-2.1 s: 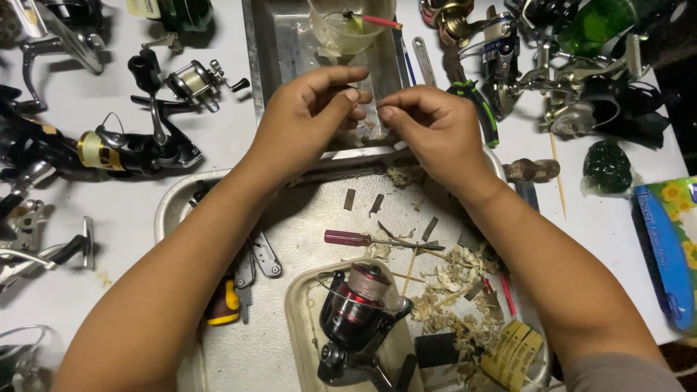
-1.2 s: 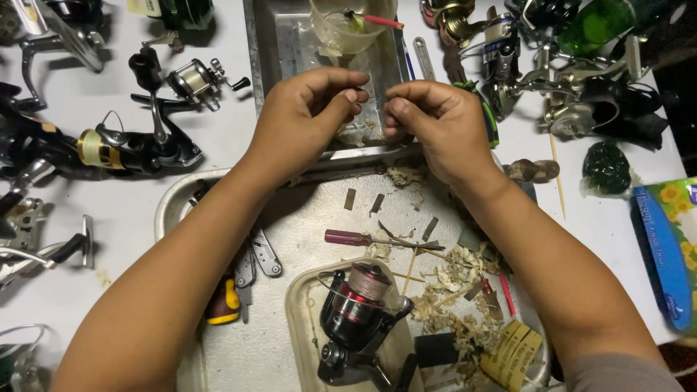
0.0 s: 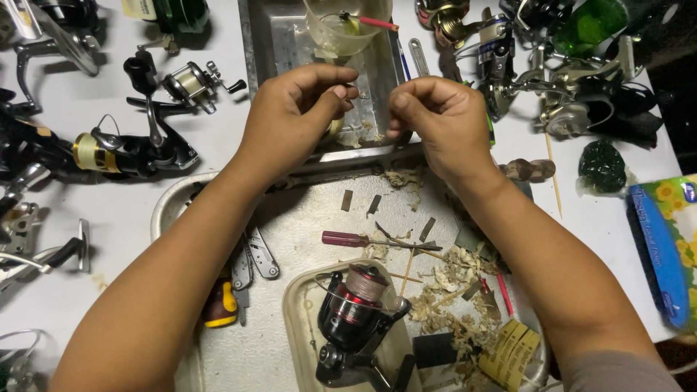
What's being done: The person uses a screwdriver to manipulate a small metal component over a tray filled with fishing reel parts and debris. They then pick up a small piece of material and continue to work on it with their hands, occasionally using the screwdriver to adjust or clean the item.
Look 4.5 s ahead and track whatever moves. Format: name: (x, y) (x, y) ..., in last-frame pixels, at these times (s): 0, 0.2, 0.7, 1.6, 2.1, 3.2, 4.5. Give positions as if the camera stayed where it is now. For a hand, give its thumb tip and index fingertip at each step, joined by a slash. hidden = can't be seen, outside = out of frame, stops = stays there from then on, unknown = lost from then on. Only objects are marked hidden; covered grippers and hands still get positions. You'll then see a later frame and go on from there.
small round metal component: (345, 91) (345, 91) (344, 90) (343, 91) (364, 105) (381, 115) (375, 110)
left hand: (347, 91)/(357, 76) (345, 92)/(358, 76) (342, 89)/(354, 74) (342, 89)/(354, 75) (357, 104)/(373, 88) (379, 116)/(380, 95) (365, 113)/(371, 97)
right hand: (394, 98)/(391, 102) (392, 105)/(388, 96) (395, 94)/(391, 95) (398, 100)/(392, 93) (400, 91)/(390, 102) (390, 102)/(384, 119) (378, 116)/(380, 100)

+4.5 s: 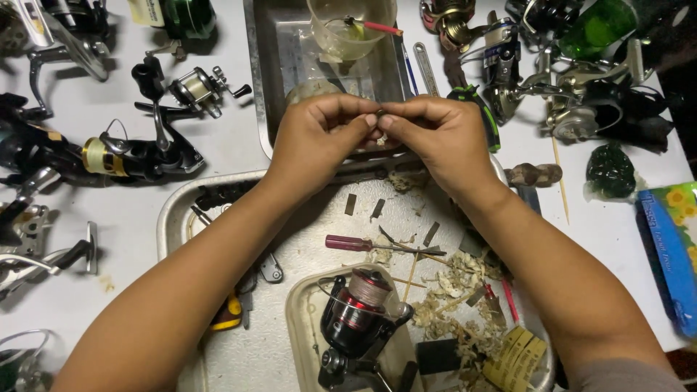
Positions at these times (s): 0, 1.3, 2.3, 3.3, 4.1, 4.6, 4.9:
left hand: (369, 118)/(375, 103) (366, 115)/(381, 94) (372, 119)/(386, 104) (370, 116)/(384, 109) (365, 111)/(379, 105) (360, 106)/(376, 100) (361, 107)/(375, 101)
right hand: (382, 121)/(384, 106) (381, 116)/(379, 115) (385, 111)/(381, 110) (381, 123)/(383, 119) stops

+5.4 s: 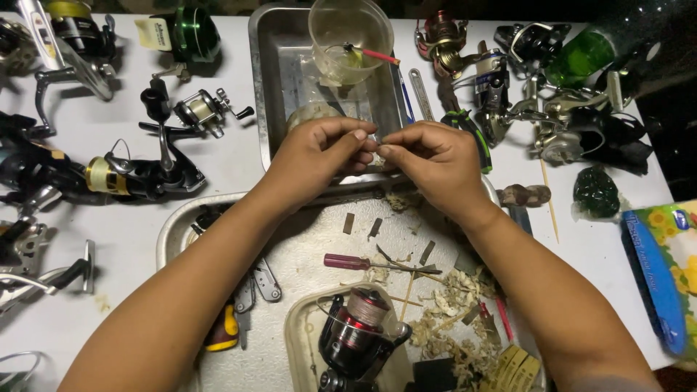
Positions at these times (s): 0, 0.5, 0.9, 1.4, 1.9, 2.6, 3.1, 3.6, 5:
left hand: (361, 134)/(374, 127) (360, 135)/(373, 125) (360, 136)/(374, 126) (360, 136)/(374, 127) (360, 137)/(374, 127) (375, 143)/(382, 136) (366, 141)/(373, 140) (365, 144)/(369, 142) (361, 142)/(367, 142)
right hand: (381, 147)/(385, 140) (382, 146)/(385, 142) (383, 148)/(384, 144) (381, 149)/(384, 145) (378, 150)/(382, 149) (381, 144)/(381, 134) (379, 145)/(378, 136) (378, 144)/(376, 141) (374, 150)/(367, 153)

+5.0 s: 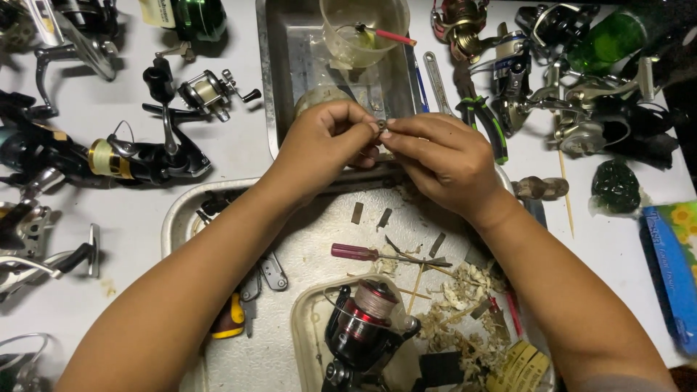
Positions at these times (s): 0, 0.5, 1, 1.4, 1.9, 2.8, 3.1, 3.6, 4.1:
small round metal component: (382, 125) (384, 130) (395, 138) (395, 134) (391, 132) (383, 126) (386, 129) stops
left hand: (374, 129)/(380, 129) (373, 131)/(377, 132) (392, 144)/(396, 140) (393, 142)/(397, 137) (382, 132)/(392, 130) (375, 121)/(387, 116) (379, 123)/(392, 113) (385, 132)/(392, 121) (384, 138)/(385, 132)
right hand: (389, 138)/(381, 141) (394, 137)/(395, 112) (393, 139)/(394, 126) (396, 135)/(396, 126) (398, 134)/(396, 123) (399, 137)/(397, 130) (393, 146)/(393, 139) (395, 137)/(394, 127) (393, 137)/(392, 127)

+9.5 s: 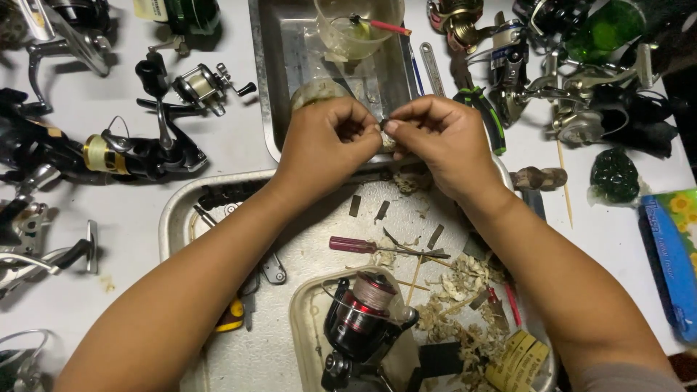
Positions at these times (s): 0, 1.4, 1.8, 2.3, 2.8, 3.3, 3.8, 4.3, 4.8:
right hand: (387, 125)/(391, 112) (385, 127)/(380, 121) (387, 128)/(384, 120) (389, 124)/(383, 124) (385, 133)/(380, 115) (387, 130)/(381, 120) stops

